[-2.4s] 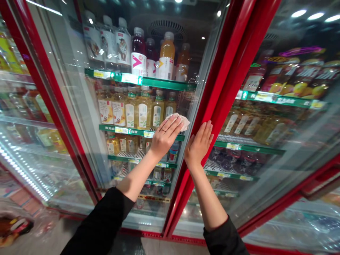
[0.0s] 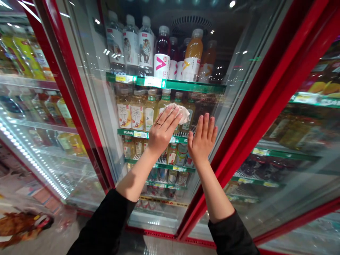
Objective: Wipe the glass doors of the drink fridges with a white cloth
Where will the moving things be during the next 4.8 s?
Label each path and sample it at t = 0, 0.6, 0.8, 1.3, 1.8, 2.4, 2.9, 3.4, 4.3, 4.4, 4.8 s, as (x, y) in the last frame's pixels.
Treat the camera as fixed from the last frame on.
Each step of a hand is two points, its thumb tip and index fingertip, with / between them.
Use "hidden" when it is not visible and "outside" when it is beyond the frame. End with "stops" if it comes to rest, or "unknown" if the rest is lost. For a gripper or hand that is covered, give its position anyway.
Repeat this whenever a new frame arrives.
white cloth: (180, 114) (162, 112) (162, 123) (143, 121) (126, 112) (122, 113) (105, 106) (112, 102) (108, 131) (111, 130) (108, 136)
left hand: (171, 124)/(186, 113) (157, 122)/(167, 110) (157, 131)/(165, 120) (140, 130)/(144, 118) (126, 123)/(128, 109) (123, 122)/(123, 109) (106, 117)/(103, 103) (109, 112)/(109, 98) (109, 138)/(104, 128) (112, 138)/(109, 128) (109, 143)/(105, 134)
right hand: (190, 131)/(197, 116) (193, 131)/(199, 115) (189, 133)/(196, 116) (164, 127)/(168, 109) (164, 127)/(167, 109) (157, 127)/(159, 107) (137, 124)/(136, 108) (137, 124)/(137, 107) (135, 125)/(140, 108) (135, 126)/(139, 108) (136, 139)/(132, 125)

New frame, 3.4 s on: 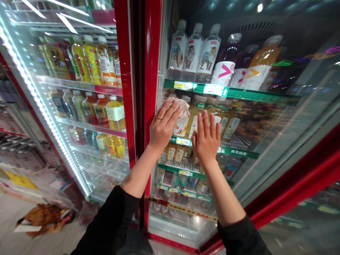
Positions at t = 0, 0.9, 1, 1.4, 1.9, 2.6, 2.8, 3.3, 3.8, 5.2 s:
white cloth: (180, 109) (168, 137) (170, 136) (165, 142) (163, 140) (185, 139) (181, 128) (182, 128) (188, 128) (218, 139)
left hand: (171, 119)/(182, 105) (164, 144)/(170, 135) (166, 144)/(175, 136) (161, 149)/(168, 141) (159, 145)/(166, 138) (177, 145)/(189, 138) (175, 138)/(185, 128) (177, 136)/(187, 125) (182, 136)/(194, 125) (207, 145)/(230, 139)
right hand: (194, 131)/(195, 114) (190, 133)/(199, 115) (190, 133)/(199, 115) (189, 147)/(194, 133) (188, 148)/(192, 134) (204, 158)/(208, 147) (204, 158)/(205, 144) (204, 160)/(201, 146) (215, 158)/(211, 145) (221, 161)/(221, 147)

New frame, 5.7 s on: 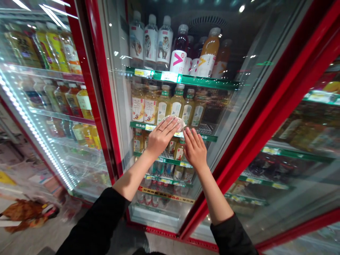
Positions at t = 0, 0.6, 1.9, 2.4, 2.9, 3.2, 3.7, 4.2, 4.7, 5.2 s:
white cloth: (176, 124) (179, 123) (194, 122) (198, 125) (210, 118) (229, 129) (219, 141) (216, 139) (212, 142) (218, 139)
left hand: (169, 131)/(182, 123) (171, 129)/(184, 120) (188, 129)/(199, 118) (192, 132)/(204, 121) (202, 128)/(217, 116) (224, 139)/(235, 130) (212, 147)/(228, 141) (213, 148)/(228, 142) (210, 151)/(219, 147) (219, 149)/(226, 143)
right hand: (186, 144)/(184, 131) (193, 144)/(192, 131) (221, 144)/(216, 131) (230, 149)/(236, 137) (240, 151)/(243, 137) (236, 149)/(238, 133) (237, 149)/(239, 133) (232, 150)/(226, 137) stops

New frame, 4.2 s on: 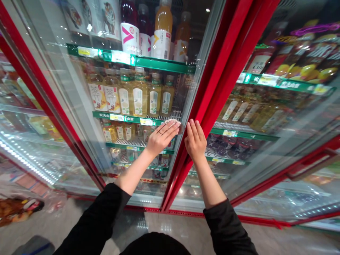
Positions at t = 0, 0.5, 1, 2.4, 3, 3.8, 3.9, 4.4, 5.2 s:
white cloth: (173, 126) (173, 129) (178, 125) (153, 113) (149, 115) (143, 123) (134, 123) (136, 119) (101, 118)
left hand: (170, 134)/(182, 129) (170, 138)/(179, 133) (178, 135)/(185, 129) (148, 125)/(153, 111) (145, 125)/(150, 111) (137, 131)/(145, 121) (129, 131)/(138, 121) (128, 128)/(137, 118) (98, 127)/(99, 115)
right hand: (189, 135)/(184, 123) (189, 135)/(185, 124) (190, 135)/(185, 124) (186, 135)/(180, 123) (168, 136)/(165, 121) (164, 137)/(167, 120) (164, 137)/(167, 120) (157, 137)/(161, 121) (137, 130)/(142, 118)

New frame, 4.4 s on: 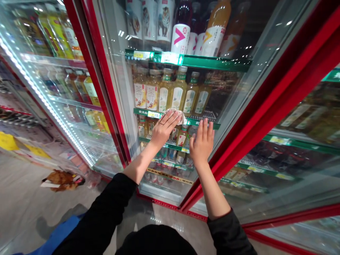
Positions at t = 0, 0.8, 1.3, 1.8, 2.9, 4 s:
white cloth: (178, 117) (147, 114) (156, 116) (150, 109) (125, 106) (119, 109)
left hand: (168, 125)/(182, 117) (142, 122)/(148, 112) (150, 123)/(159, 115) (144, 118)/(151, 107) (125, 115)/(125, 104) (121, 116)/(109, 103)
right hand: (195, 136)/(200, 121) (173, 128)/(179, 117) (169, 128)/(175, 117) (157, 125)/(162, 113) (143, 122)/(149, 111) (125, 123)/(115, 113)

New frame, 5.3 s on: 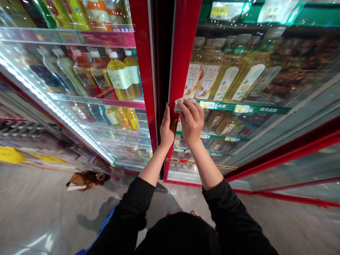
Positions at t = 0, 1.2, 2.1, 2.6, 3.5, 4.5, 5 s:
white cloth: (182, 106) (182, 113) (182, 106) (191, 102) (213, 108) (215, 111) (219, 107)
left hand: (173, 119)/(166, 105) (171, 121)/(166, 107) (173, 121)/(167, 106) (181, 118)/(179, 103) (183, 126)/(190, 113) (183, 126)/(190, 112) (190, 127)/(195, 110)
right hand: (183, 112)/(177, 104) (182, 119)/(175, 114) (183, 112)/(176, 106) (191, 109)/(184, 102) (210, 115)/(205, 109) (215, 118)/(208, 111) (218, 114)/(212, 107)

